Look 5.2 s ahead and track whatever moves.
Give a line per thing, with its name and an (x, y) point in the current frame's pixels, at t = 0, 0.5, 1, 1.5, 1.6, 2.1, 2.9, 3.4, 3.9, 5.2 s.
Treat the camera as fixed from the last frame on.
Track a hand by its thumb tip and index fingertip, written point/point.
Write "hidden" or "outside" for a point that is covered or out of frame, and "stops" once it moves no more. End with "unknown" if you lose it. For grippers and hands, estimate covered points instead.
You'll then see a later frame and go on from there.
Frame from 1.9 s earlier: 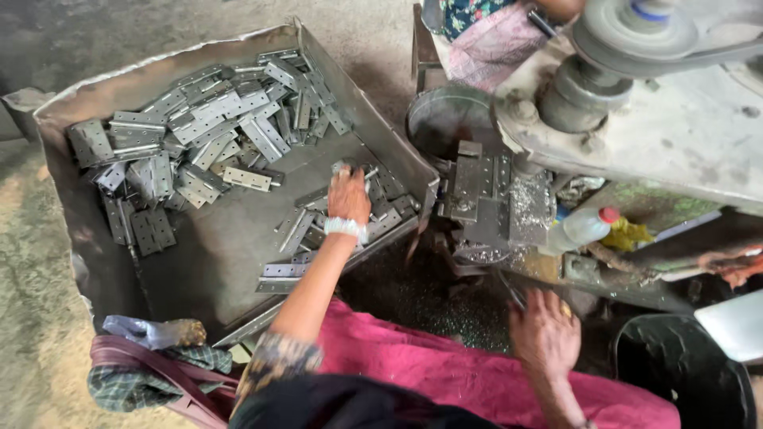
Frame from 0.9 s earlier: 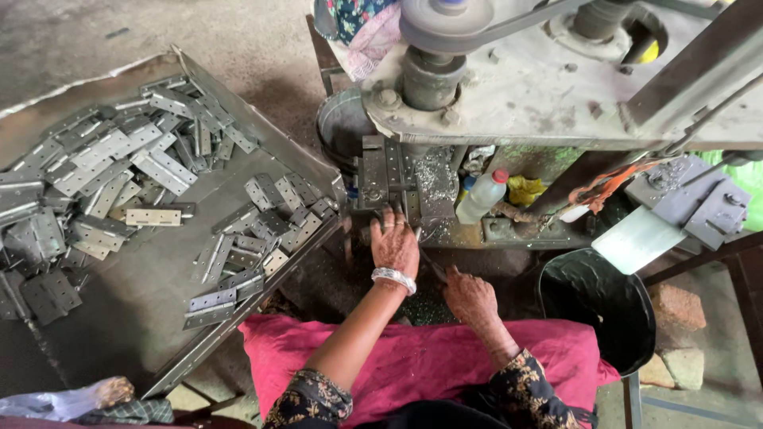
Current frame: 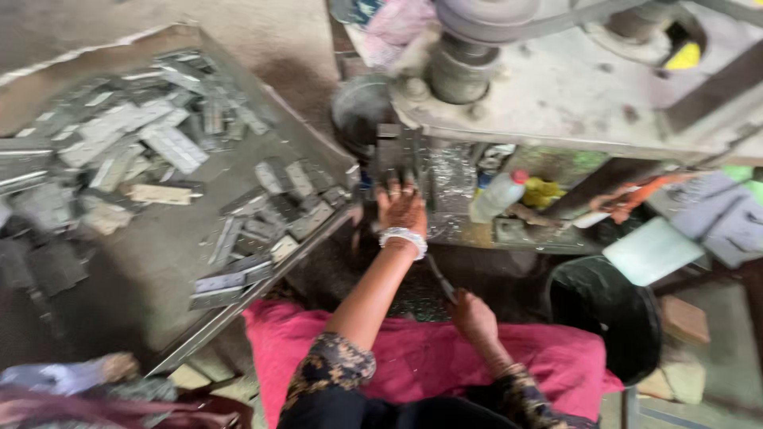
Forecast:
metal machine lever handle: (441, 280) (446, 270) (445, 268) (438, 258) (439, 258) (437, 260) (439, 280) (440, 275) (444, 266) (437, 263)
steel door hinge: (403, 176) (400, 164) (401, 159) (407, 208) (387, 216) (404, 202) (404, 182) (408, 170) (406, 159) hidden
left hand: (418, 203)/(414, 188) (415, 192)/(413, 175) (412, 184)/(410, 169) (418, 233)/(409, 211) (416, 227)/(410, 206) (420, 219)/(409, 214) (417, 208)/(407, 199) (417, 196)/(412, 184) (417, 187)/(411, 172) (288, 207)/(284, 199)
right hand: (441, 294)/(457, 291) (441, 289)/(459, 289) (438, 287)/(458, 288) (457, 279)/(461, 266) (455, 276)/(459, 269) (454, 270)/(459, 265) (435, 297)/(452, 294) (440, 290)/(457, 286) (442, 287)/(462, 285) (438, 274)/(452, 251)

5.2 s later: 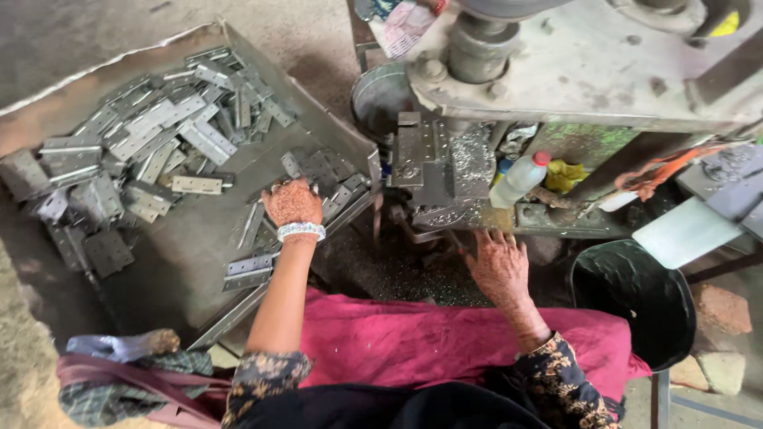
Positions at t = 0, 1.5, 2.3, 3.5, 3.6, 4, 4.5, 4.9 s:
metal machine lever handle: (459, 244) (468, 248) (468, 251) (471, 258) (470, 252) (466, 249) (466, 271) (468, 266)
steel door hinge: (292, 191) (423, 147) (425, 166) (423, 167) (424, 163) (423, 150) (422, 146) hidden
left hand: (315, 193)/(311, 186) (436, 180)/(431, 170) (441, 196)/(432, 175) (444, 191)/(434, 188) (441, 188)/(434, 186) (435, 179)/(430, 171) (436, 164)/(431, 150) (330, 209)/(316, 188)
right hand: (459, 256)/(473, 233) (469, 273)/(486, 269) (469, 270)/(486, 261) (466, 272)/(484, 271) (466, 271)/(485, 269) (466, 274)/(485, 266) (464, 280)/(482, 278) (470, 281)/(480, 278)

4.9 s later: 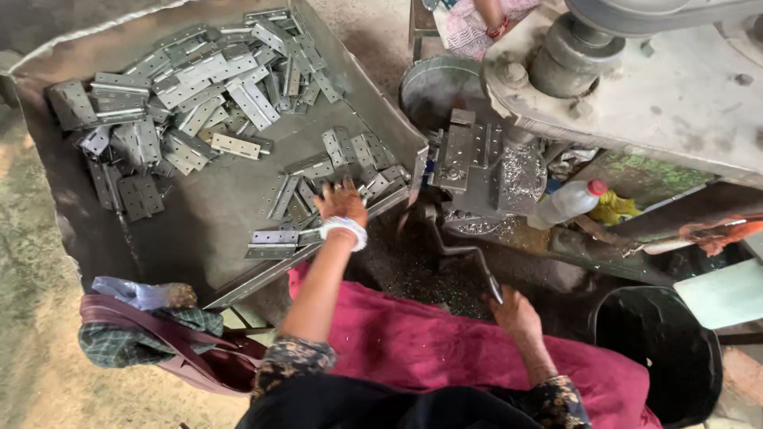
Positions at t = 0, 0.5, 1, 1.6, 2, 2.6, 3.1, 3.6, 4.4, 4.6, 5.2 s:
metal machine lever handle: (491, 281) (489, 277) (519, 243) (492, 256) (487, 281) (489, 276) (487, 283) (499, 263) (483, 282) stops
steel door hinge: hidden (330, 173) (410, 221) (467, 181) (468, 172) (473, 152) (473, 149) (495, 184) (466, 173) (470, 163) (467, 160)
left hand: (364, 196)/(353, 171) (354, 194)/(346, 172) (402, 213)/(400, 192) (487, 206)/(476, 194) (482, 197)/(474, 189) (478, 185)/(476, 169) (480, 174)/(479, 159) (496, 204)/(502, 192) (486, 204)/(476, 188) (487, 189)/(478, 172) (479, 191)/(477, 172)
right hand: (489, 296)/(500, 294) (488, 294)/(504, 291) (415, 241)/(421, 227) (501, 275)/(512, 267) (486, 287)/(503, 289) (484, 289)/(506, 288) (479, 299)/(496, 296) (507, 261)/(521, 249) (481, 293)/(500, 296) (485, 286)/(504, 287) (482, 295)/(503, 297)

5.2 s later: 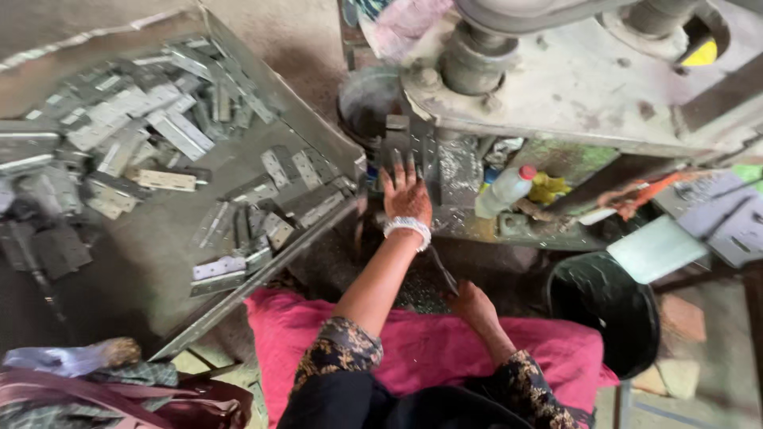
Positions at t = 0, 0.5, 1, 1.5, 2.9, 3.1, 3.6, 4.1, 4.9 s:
metal machine lever handle: (445, 273) (451, 274) (447, 249) (449, 251) (447, 252) (446, 254) (450, 257) (447, 264) (460, 239)
steel door hinge: (409, 163) (384, 186) hidden hidden hidden hidden hidden hidden hidden
steel door hinge: hidden hidden hidden (309, 210) (419, 189) (416, 186) (414, 168) (414, 156) (418, 185)
left hand: (425, 191)/(420, 173) (395, 202)/(392, 189) (315, 211)/(303, 196) (330, 211)/(320, 193) (440, 216)/(422, 195) (437, 205)/(421, 187) (432, 196)/(421, 182) (423, 184)/(419, 172) (418, 207)/(420, 192)
right hand: (444, 290)/(465, 289) (449, 289)/(467, 270) (455, 251)/(469, 239) (453, 258)/(471, 242) (443, 270)/(462, 254) (446, 268)/(464, 254) (448, 278)/(466, 278) (451, 281)/(465, 276) (455, 255)/(472, 238)

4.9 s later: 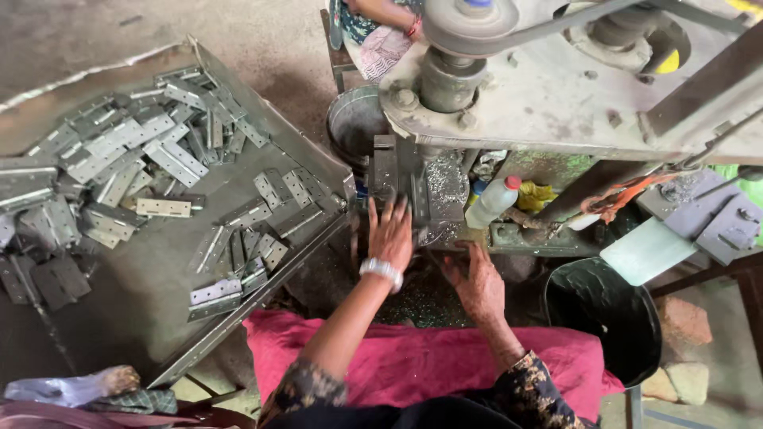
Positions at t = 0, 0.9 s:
metal machine lever handle: (451, 250) (441, 266)
right hand: (446, 267)/(462, 249) (437, 283)/(457, 276)

